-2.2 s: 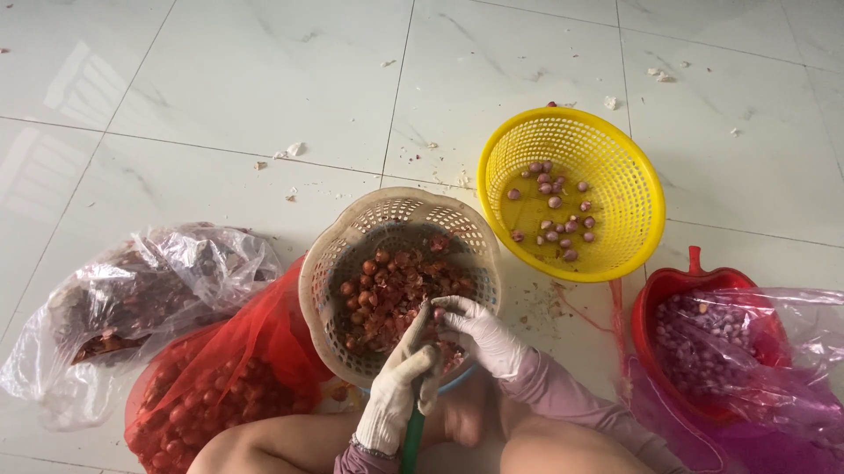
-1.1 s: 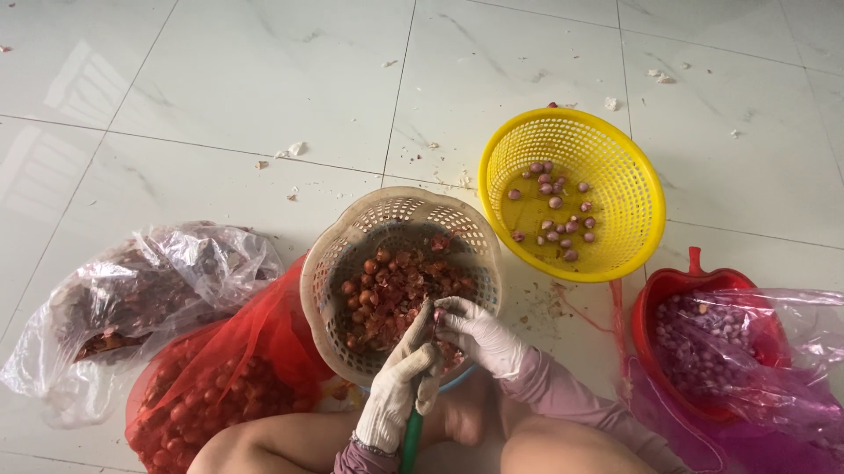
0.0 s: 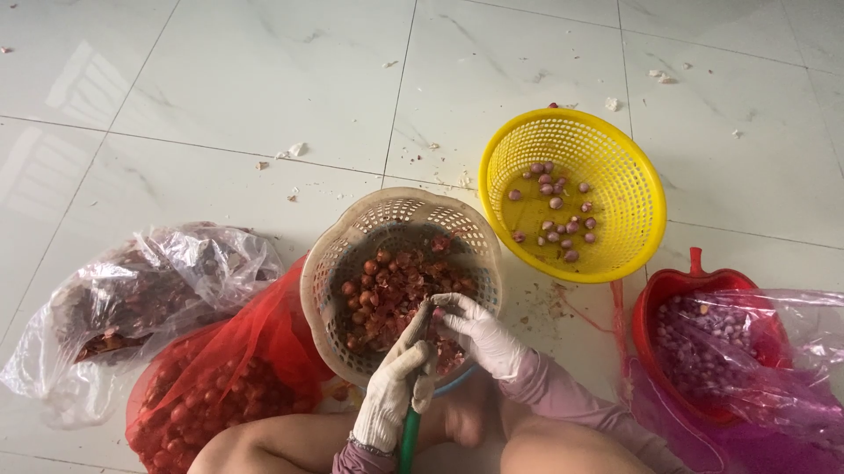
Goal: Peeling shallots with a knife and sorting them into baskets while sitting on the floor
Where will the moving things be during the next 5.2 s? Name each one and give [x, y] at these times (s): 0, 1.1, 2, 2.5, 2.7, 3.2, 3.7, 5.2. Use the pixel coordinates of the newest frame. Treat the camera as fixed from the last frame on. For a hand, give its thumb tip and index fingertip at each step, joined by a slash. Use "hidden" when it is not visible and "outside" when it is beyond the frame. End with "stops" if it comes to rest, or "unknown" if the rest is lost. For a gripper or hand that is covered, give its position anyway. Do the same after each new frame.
green-handled knife: [413, 408] [420, 393] [415, 407] [413, 392] [402, 382] [388, 365] [387, 367] [402, 369]
small purple shallot: [438, 313] [436, 319] [439, 317] [494, 275] [517, 256] [579, 208] stops
left hand: [420, 346]/[425, 305] [418, 336]/[411, 300] [439, 356]/[428, 303] [422, 349]/[383, 299] [395, 340]/[388, 303] [367, 325]/[368, 321] [360, 323]/[364, 318] [399, 333]/[387, 293]
right hand: [444, 319]/[435, 298] [447, 319]/[438, 306] [449, 320]/[437, 306] [508, 256]/[499, 246] [482, 278]/[468, 272] [421, 352]/[409, 286] [454, 303]/[443, 299] [432, 308]/[427, 290]

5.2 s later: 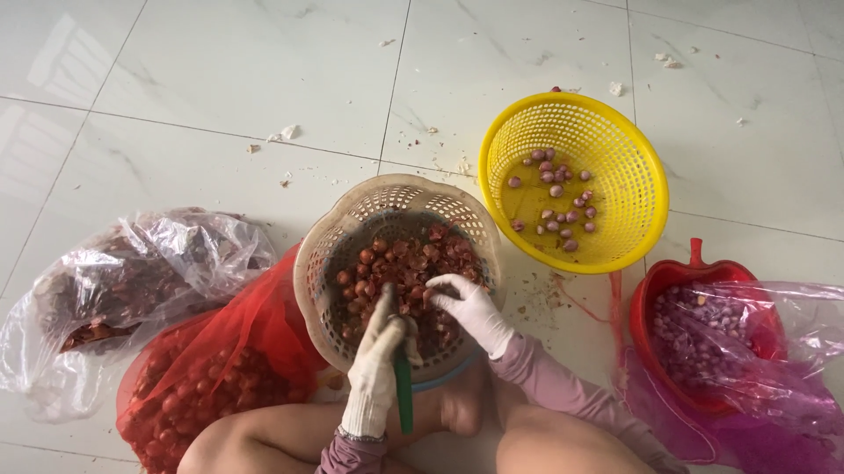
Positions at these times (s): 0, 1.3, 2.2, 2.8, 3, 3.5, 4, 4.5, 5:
green-handled knife: [401, 362] [409, 373] [416, 381] [424, 384] [426, 384] [427, 391] stops
small reddish shallot: [430, 294] [423, 313] [432, 311] [438, 302] [434, 300] [432, 313] [442, 312] stops
left hand: [399, 326]/[386, 286] [398, 319]/[404, 310] [419, 330]/[423, 310] [437, 343]/[423, 298] [435, 338]/[422, 295] [432, 336]/[425, 304] [443, 348]/[432, 306] [434, 342]/[425, 299] [443, 343]/[430, 304]
right hand: [432, 301]/[426, 283] [424, 326]/[416, 303] [441, 310]/[429, 301] [443, 308]/[433, 283] [446, 309]/[432, 287] [437, 323]/[433, 304] [447, 313]/[447, 302] stops

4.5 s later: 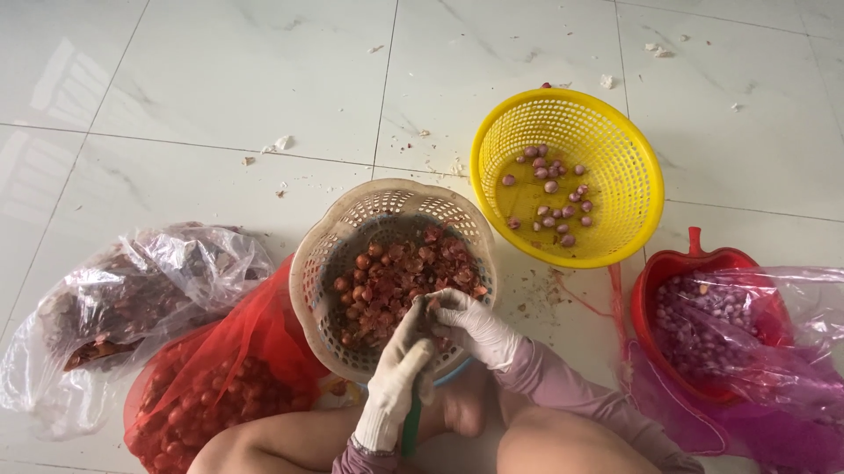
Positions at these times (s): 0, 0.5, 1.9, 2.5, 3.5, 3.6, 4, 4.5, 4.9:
left hand: [428, 343]/[418, 300] [437, 344]/[424, 306] [411, 341]/[411, 293] [422, 345]/[421, 299] [413, 336]/[412, 299] [418, 338]/[415, 300] [407, 333]/[403, 300] [418, 345]/[408, 289] [430, 350]/[420, 301]

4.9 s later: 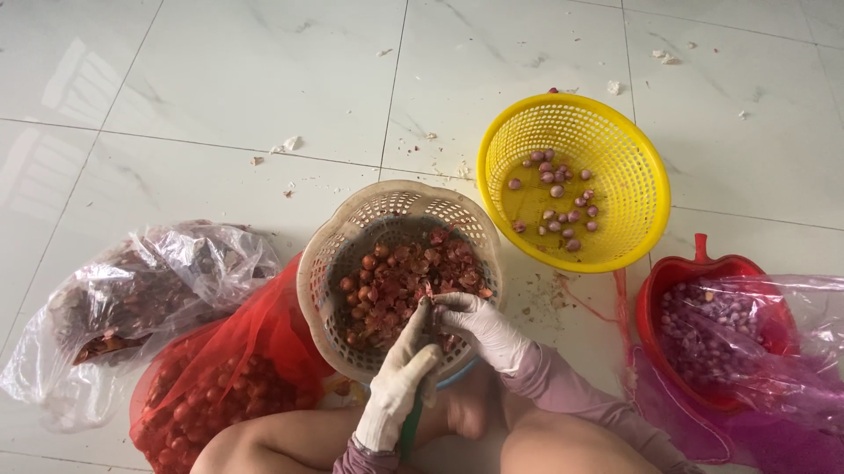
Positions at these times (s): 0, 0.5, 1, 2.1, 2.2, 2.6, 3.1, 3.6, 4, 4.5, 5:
green-handled knife: [418, 398] [414, 393] [421, 399] [402, 379] [405, 384] [411, 394] [420, 399] [425, 399] [422, 394] [418, 381] [417, 391]
small reddish shallot: [437, 309] [437, 304] [439, 309] [541, 215] stops
small red-skinned shallot: hidden hidden hidden [423, 297] [421, 301] [434, 303] stops
left hand: [434, 352]/[424, 303] [421, 336]/[407, 291] [434, 343]/[427, 302] [396, 330]/[383, 295] [401, 330]/[388, 295] [418, 339]/[416, 303] [425, 345]/[422, 301] [423, 339]/[425, 304] [429, 340]/[426, 312] [424, 334]/[409, 302] [428, 341]/[415, 301]
right hand: [446, 316]/[436, 301] [446, 312]/[440, 294] [443, 316]/[434, 301] [427, 303]/[423, 296] [429, 310]/[416, 294] [436, 311]/[433, 296] [440, 318]/[435, 298] [439, 323]/[438, 304] [439, 317]/[422, 296] [438, 319]/[425, 301] [444, 307]/[431, 296]

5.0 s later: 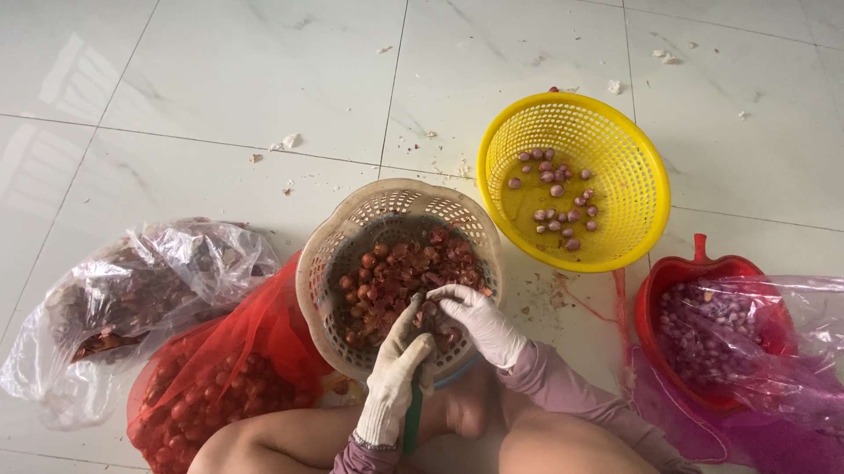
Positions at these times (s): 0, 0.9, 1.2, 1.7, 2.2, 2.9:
left hand: [426, 340]/[413, 300] [404, 326]/[409, 314] [437, 340]/[424, 303] [430, 340]/[421, 297] [426, 336]/[422, 301] [429, 344]/[418, 302]

